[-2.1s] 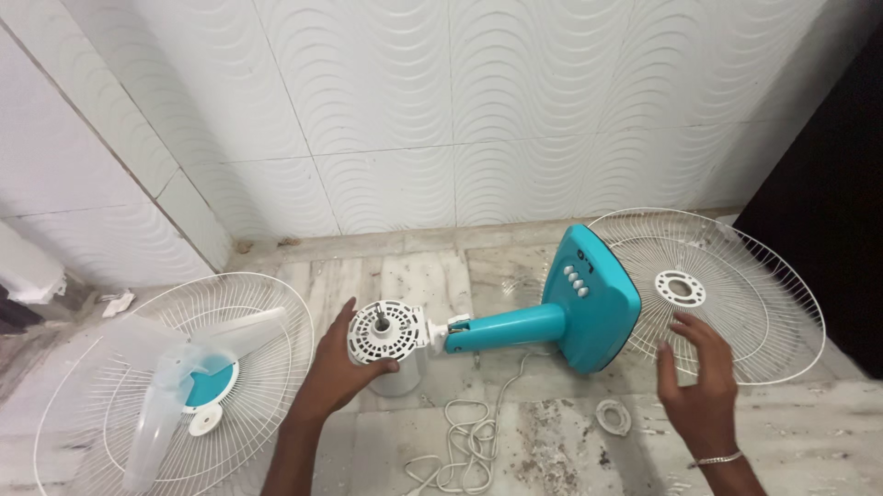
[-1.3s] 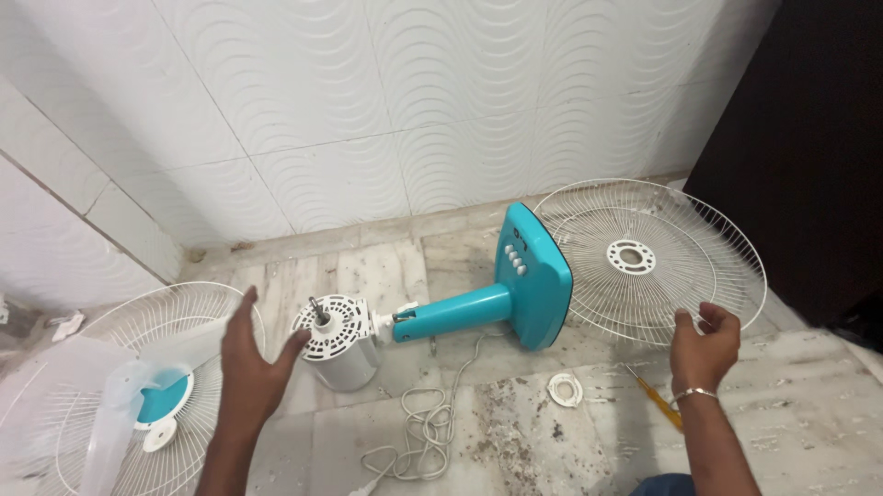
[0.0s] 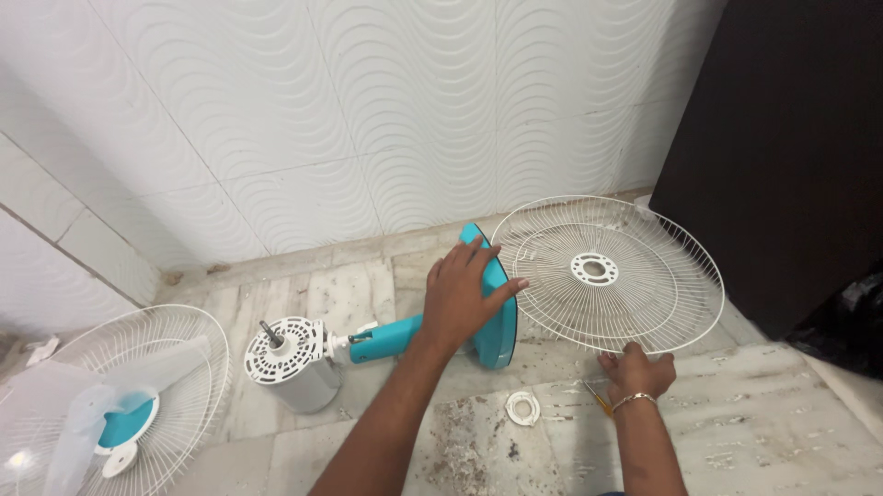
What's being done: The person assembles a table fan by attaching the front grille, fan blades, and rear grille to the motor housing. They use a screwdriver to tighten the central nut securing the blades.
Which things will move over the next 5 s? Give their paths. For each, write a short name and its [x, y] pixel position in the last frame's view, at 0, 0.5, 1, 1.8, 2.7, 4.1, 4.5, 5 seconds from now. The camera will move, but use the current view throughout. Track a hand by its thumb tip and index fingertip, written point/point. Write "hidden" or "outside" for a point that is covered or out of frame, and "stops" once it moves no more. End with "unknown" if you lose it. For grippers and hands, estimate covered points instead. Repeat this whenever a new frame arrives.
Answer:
white wire rear fan grille: [593, 269] [598, 219] [556, 182] [472, 186] [292, 284] [305, 346] [300, 343] [334, 332]
teal table fan body with white motor: [406, 333] [409, 337] [402, 341] [404, 343] [404, 343] [404, 343] [407, 339] [434, 335]
left hand: [523, 285]/[495, 247] [522, 289]/[482, 244] [499, 281]/[479, 245] [232, 359]/[215, 331] [31, 350]/[107, 322] [172, 405]/[154, 385] [168, 406]/[152, 386] [209, 386]/[198, 365]
right hand: [627, 348]/[657, 347] [630, 332]/[622, 328] [621, 312]/[620, 299] [569, 323]/[582, 294] [426, 361]/[447, 319] [484, 301]/[522, 271] [475, 293]/[495, 272] [509, 297]/[533, 271]

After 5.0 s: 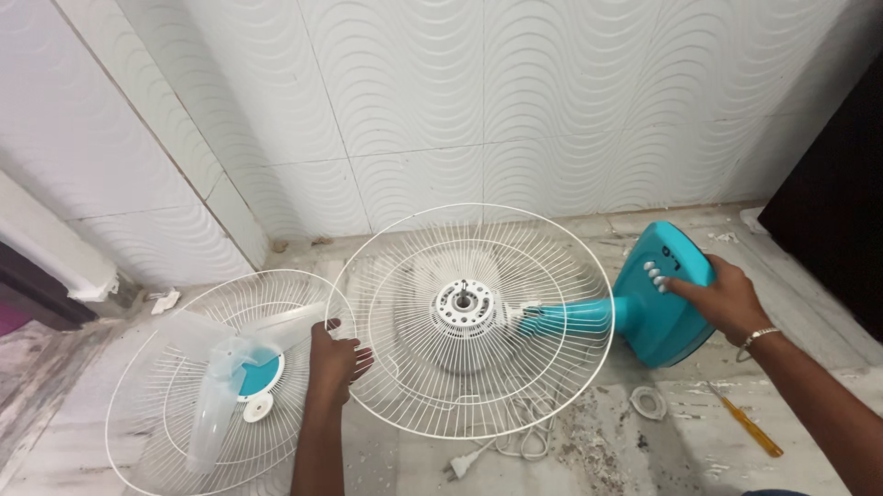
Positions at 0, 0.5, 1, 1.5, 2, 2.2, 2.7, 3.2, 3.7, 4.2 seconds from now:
left hand: [352, 342]/[338, 323] [354, 349]/[338, 331] [341, 335]/[336, 316] [348, 337]/[341, 315] [348, 331]/[339, 309] [344, 325]/[332, 299] [354, 327]/[301, 311] [385, 349]/[334, 322] [388, 347]/[336, 312] [387, 319]/[350, 284]
right hand: [663, 285]/[683, 263] [665, 285]/[696, 260] [662, 292]/[692, 268] [663, 294]/[694, 268] [661, 294]/[695, 270] [659, 295]/[697, 269] [667, 287]/[698, 263] [662, 306]/[707, 261] [665, 359]/[672, 327] [636, 412]/[632, 377]

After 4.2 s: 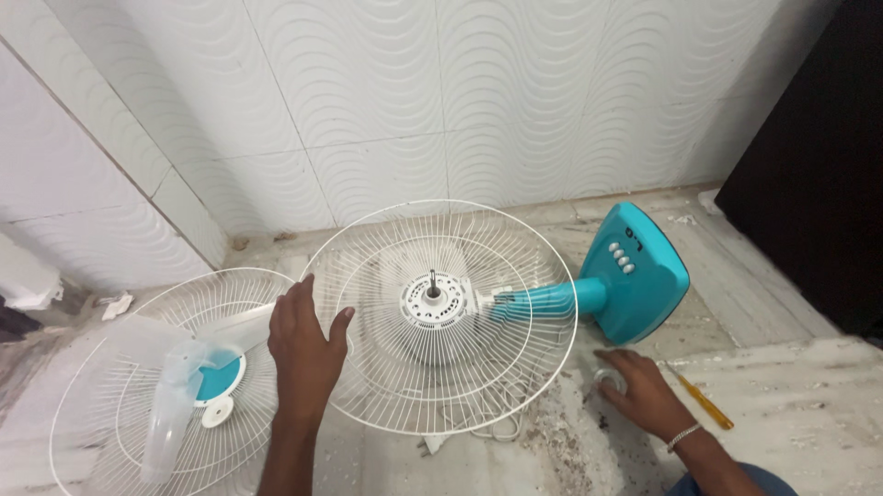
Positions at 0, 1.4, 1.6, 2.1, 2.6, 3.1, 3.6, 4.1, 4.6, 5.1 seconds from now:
white plastic lock nut ring: [610, 383] [486, 318] [411, 291] [409, 306] [437, 274] [440, 292] stops
left hand: [349, 310]/[309, 276] [478, 312]/[492, 291] [418, 299]/[413, 276] [439, 326]/[405, 286] [463, 286]/[429, 254] [462, 310]/[437, 282] [461, 313]/[442, 286] [463, 312]/[438, 286] [443, 316]/[447, 273] [465, 306]/[425, 268]
right hand: [601, 387]/[597, 353] [513, 362]/[517, 307] [576, 301]/[568, 302] [545, 323]/[572, 278] [552, 321]/[574, 280] stops

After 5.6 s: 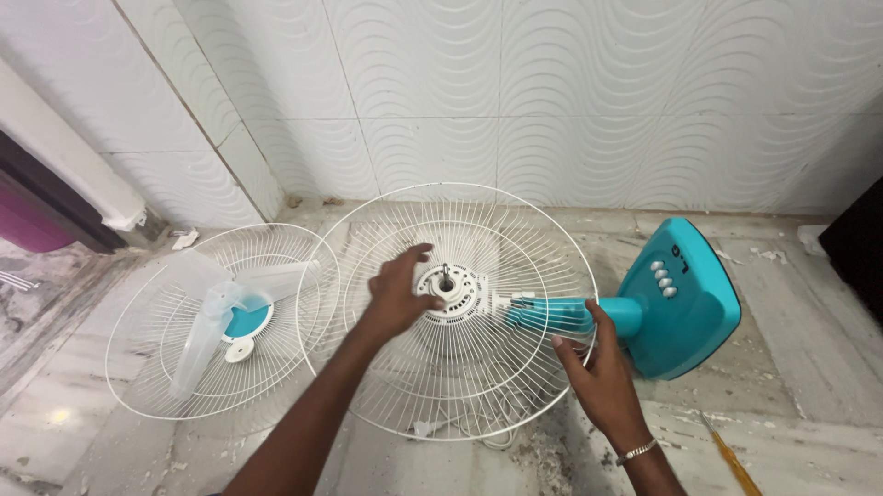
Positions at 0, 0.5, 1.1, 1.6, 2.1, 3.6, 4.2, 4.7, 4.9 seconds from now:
left hand: [446, 304]/[430, 248] [473, 305]/[457, 254] [476, 308]/[460, 260] [434, 297]/[422, 256] [463, 294]/[457, 265] [453, 288]/[430, 266] [444, 307]/[441, 271] [426, 283]/[425, 276] [435, 288]/[427, 273]

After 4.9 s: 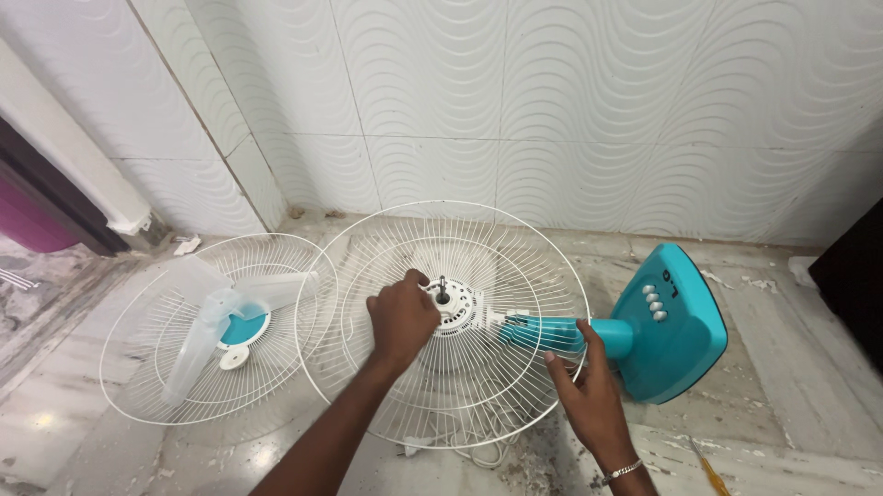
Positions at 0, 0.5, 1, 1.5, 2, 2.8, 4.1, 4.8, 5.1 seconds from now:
left hand: [432, 301]/[425, 285] [446, 317]/[435, 277] [465, 322]/[440, 277] [465, 320]/[426, 276] [435, 303]/[423, 263] [454, 321]/[429, 281] [438, 305]/[460, 270] [465, 303]/[447, 265] [451, 307]/[456, 270]
right hand: [550, 356]/[582, 323] [550, 354]/[580, 321] [551, 355]/[580, 318] [550, 356]/[578, 321] [551, 355]/[580, 320] [569, 341]/[603, 306] [672, 332]/[722, 329] [663, 338]/[704, 335] [668, 345]/[708, 347]

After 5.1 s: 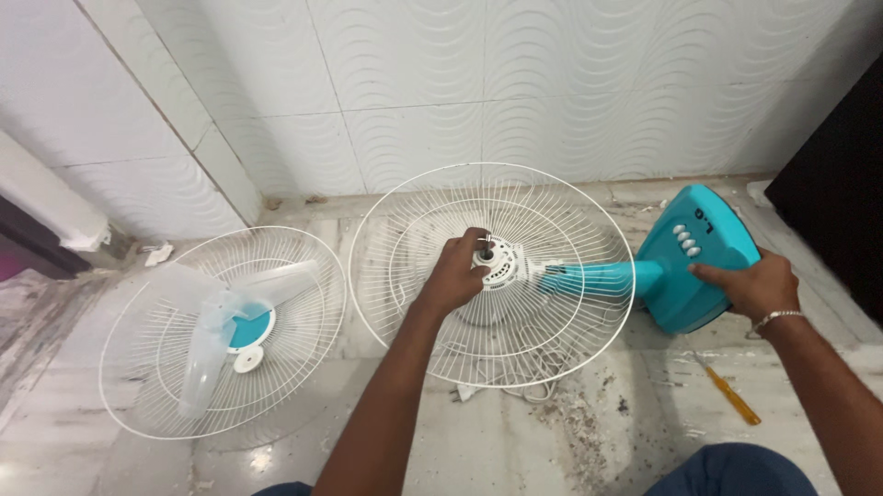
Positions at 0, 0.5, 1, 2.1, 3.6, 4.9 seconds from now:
left hand: [488, 270]/[487, 234] [471, 261]/[474, 227] [508, 266]/[483, 227] [500, 268]/[491, 223] [467, 260]/[467, 207] [479, 276]/[469, 227]

